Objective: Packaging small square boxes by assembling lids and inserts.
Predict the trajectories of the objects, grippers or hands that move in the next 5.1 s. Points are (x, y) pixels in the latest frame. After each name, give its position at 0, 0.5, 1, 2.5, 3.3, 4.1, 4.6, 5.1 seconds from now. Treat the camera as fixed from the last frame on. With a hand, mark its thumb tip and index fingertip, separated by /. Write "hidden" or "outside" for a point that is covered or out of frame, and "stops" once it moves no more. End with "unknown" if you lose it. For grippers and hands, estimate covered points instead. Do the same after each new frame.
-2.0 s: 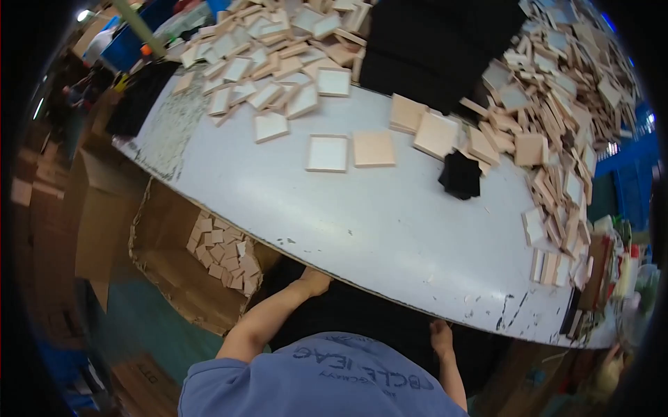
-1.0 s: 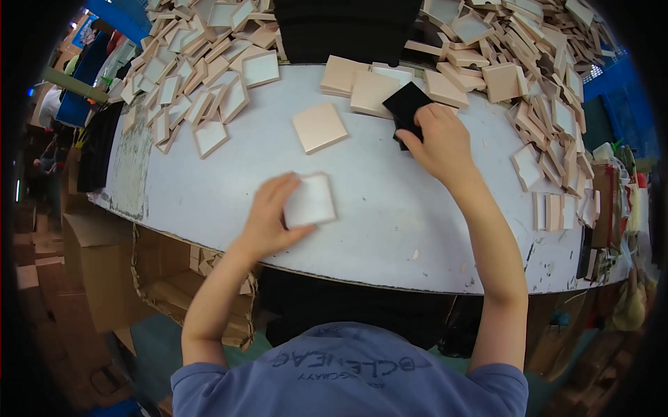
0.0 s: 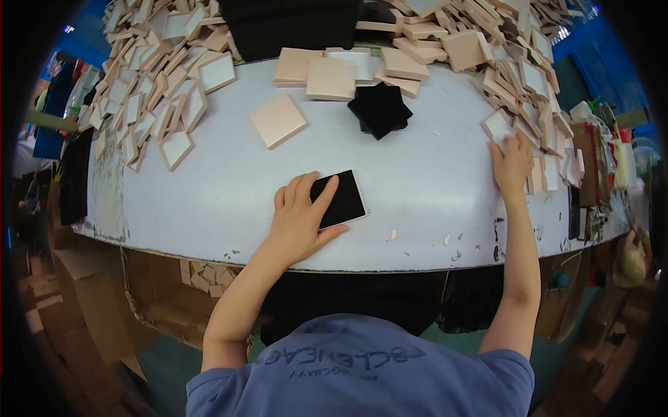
pink box base with white interior: (340, 200) (329, 205) (326, 213) hidden hidden hidden hidden hidden
pink square box lid: (499, 128) (433, 174) (319, 207) hidden hidden hidden hidden hidden
pink box base with white interior: (278, 121) (278, 121) (278, 121) (337, 202) (349, 221) (339, 213) (342, 210) (341, 218)
black square foam insert: (380, 109) (380, 109) (380, 109) (367, 103) (352, 149) (336, 210) (341, 207) (341, 218)
pink square box lid: hidden hidden hidden hidden hidden (546, 171) (475, 139) (352, 194)
pink square box lid: (538, 175) (538, 175) (538, 175) (538, 175) (538, 175) (485, 152) (451, 140) (436, 141)
left hand: (342, 228)/(334, 181) (331, 235)/(309, 196) (324, 233)/(299, 187) (337, 229)/(324, 195) (349, 251)/(334, 207) (339, 244)/(317, 190) (342, 240)/(330, 186) (343, 242)/(314, 185)
right hand: (499, 145)/(509, 140) (445, 175)/(462, 150) (338, 234)/(321, 193) (366, 120)/(373, 119) (365, 170)/(362, 162) (494, 151)/(520, 138) (461, 165)/(478, 147) (370, 177)/(362, 170)

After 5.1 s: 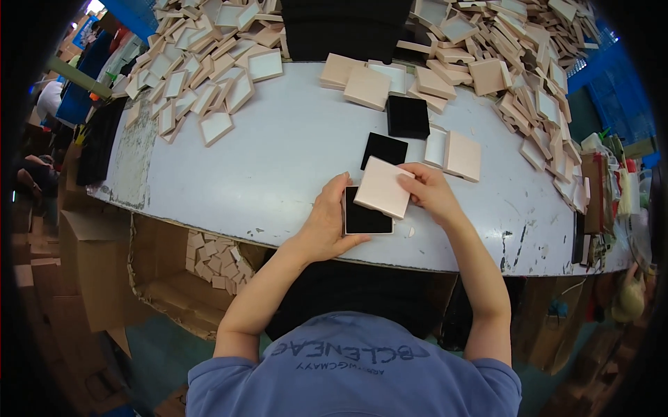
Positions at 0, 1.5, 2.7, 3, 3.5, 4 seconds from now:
pink box base with white interior: (215, 126) (368, 202) hidden hidden hidden hidden
pink square box lid: (462, 155) (462, 155) (371, 209) (375, 211) (377, 209) hidden
pink box base with white interior: (239, 91) (239, 91) (239, 91) (239, 91) (246, 91) (382, 207)
black square foam insert: (408, 116) (408, 116) (408, 116) (408, 116) (408, 117) (430, 99)
left hand: (365, 237)/(348, 177) (373, 232)/(362, 222) (370, 240)/(359, 187) (369, 248)/(369, 190) (256, 111)/(239, 94) (362, 228)/(350, 224)
right hand: (398, 178)/(391, 173) (421, 162)/(418, 155) (376, 248)/(366, 197) (379, 253)/(369, 200) (415, 141)/(417, 110) (440, 115)/(440, 110)

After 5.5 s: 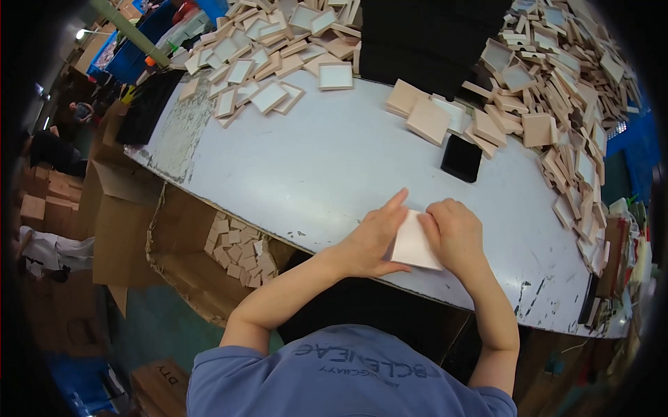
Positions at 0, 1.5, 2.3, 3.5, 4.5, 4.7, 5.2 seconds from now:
pink box base with white interior: (269, 98) (419, 228) (432, 234) (407, 259) hidden hidden hidden
black square foam insert: (461, 157) (496, 148) (427, 232) (425, 238) hidden hidden hidden
pink square box lid: (488, 127) (488, 127) (491, 125) (440, 211) (448, 220) (421, 230) (213, 254)
stack of closed pink boxes: hidden hidden hidden hidden (442, 229) (415, 239) (203, 260)
left hand: (404, 270)/(408, 207) (397, 251)/(395, 243) (411, 264)/(422, 219) (427, 252)/(418, 178) (415, 258)/(435, 217) (398, 263)/(400, 221) (206, 266)/(199, 281)
right hand: (424, 219)/(432, 215) (511, 170)/(514, 164) (496, 142)/(500, 135) (444, 246)/(442, 199) (442, 249)/(464, 207) (429, 264)/(441, 215) (405, 245)/(401, 210)

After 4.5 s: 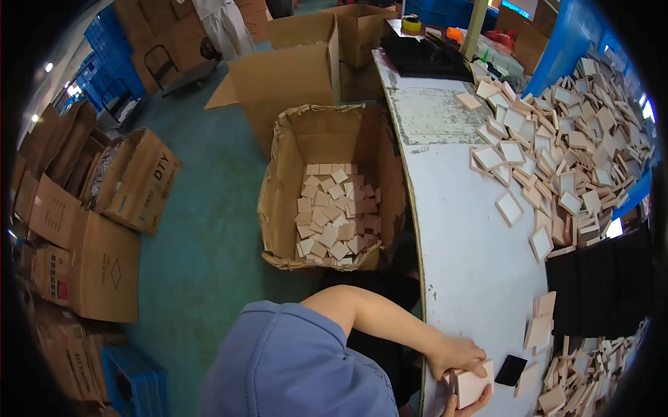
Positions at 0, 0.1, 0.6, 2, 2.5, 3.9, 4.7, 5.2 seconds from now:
pink square box lid: (475, 384) (467, 373) (335, 194) hidden hidden hidden hidden hidden
stack of closed pink boxes: (469, 385) (462, 375) (326, 186) hidden hidden hidden hidden hidden
pink square box half: (469, 101) (469, 101) (469, 101) (469, 101) (469, 101) (469, 101) (487, 138) (506, 204)
pink box base with white interior: (487, 157) (487, 157) (487, 157) (487, 157) (487, 157) (487, 157) (487, 157) (482, 214)
pink box base with white interior: (511, 152) (511, 152) (511, 152) (511, 152) (511, 152) (511, 152) (511, 152) (512, 242)
left hand: (440, 380)/(482, 377) (434, 373)/(477, 360) (326, 195)/(298, 188) (329, 311)/(336, 302) (338, 281)/(334, 282) (460, 149)/(462, 147) (477, 147)/(477, 131) (491, 206)/(501, 185)
right hand: (450, 392)/(485, 387) (448, 394)/(484, 379) (454, 371)/(480, 354) (439, 381)/(458, 369) (411, 382)/(434, 364) (401, 380)/(420, 361) (398, 385)/(408, 370) (432, 361)/(455, 339)

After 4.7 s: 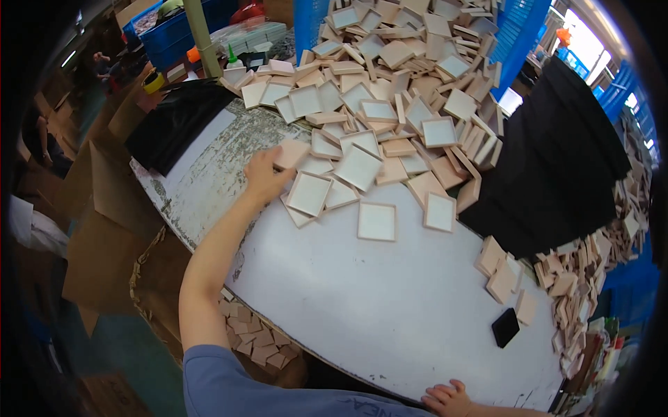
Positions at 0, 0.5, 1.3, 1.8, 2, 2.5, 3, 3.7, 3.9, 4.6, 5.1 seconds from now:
pink square box half: (291, 154) (371, 222) (369, 228) (369, 228) (369, 228) hidden hidden hidden hidden hidden hidden
pink box base with white interior: (309, 194) (354, 268) (355, 272) (355, 272) (355, 272) hidden hidden hidden hidden hidden hidden
pink box base with white interior: (358, 167) (403, 244) (408, 252) (408, 252) (408, 252) hidden hidden hidden hidden hidden hidden
bunch of pink box halves: hidden (268, 88) (268, 88) (263, 98) (286, 127) (283, 178) (283, 178) (283, 178) (283, 178) hidden hidden
cluster of pink box halves: hidden hidden hidden hidden (274, 73) (267, 72) (277, 82) (313, 102) (304, 119) hidden hidden
pink box base with white interior: hidden hidden hidden hidden (233, 77) (233, 77) (233, 77) (233, 77) (233, 77) (241, 76) (271, 117)
left hand: (290, 172)/(277, 150) (356, 230)/(348, 194) (240, 86)/(230, 77) (258, 90)/(251, 96) (278, 127)/(279, 121) (254, 130)/(253, 120) (255, 135)/(247, 120) (257, 137)/(274, 129) (256, 132)/(263, 121) (252, 129)/(263, 123) (268, 137)/(274, 125)
right hand: (429, 409)/(423, 398) (433, 387)/(433, 366) (342, 126)/(330, 97) (263, 82)/(274, 72) (290, 119)/(287, 106) (275, 87)/(272, 79) (278, 95)/(275, 96) (287, 81)/(294, 75) (283, 106)/(288, 102) (253, 89)/(250, 79) (307, 94)/(307, 81)

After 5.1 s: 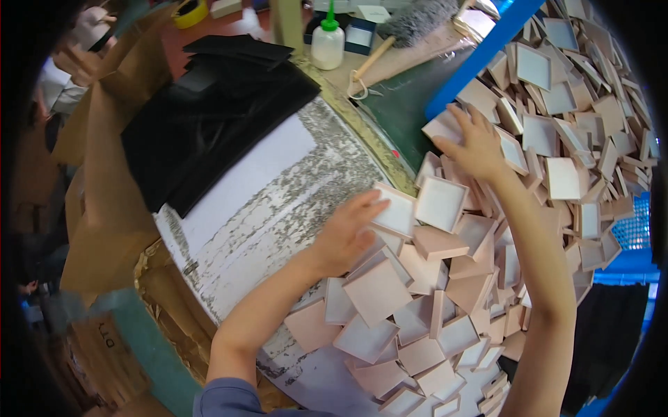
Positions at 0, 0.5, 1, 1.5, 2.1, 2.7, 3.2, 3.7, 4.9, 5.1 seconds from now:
blue plastic crate: (485, 54) (485, 54) (485, 54) (467, 48) (453, 65) (474, 52) (456, 27) stops
left hand: (374, 234)/(384, 203) (439, 273)/(446, 243) (425, 263)/(425, 234) (442, 109)/(418, 86) (435, 124)/(411, 120) (425, 190)/(404, 182) outside outside outside/(357, 414) outside
right hand: (440, 154)/(446, 128) (474, 256)/(464, 233) (456, 318)/(471, 284) (460, 339)/(473, 310) (460, 253)/(471, 219) (455, 269)/(456, 259) outside outside outside outside

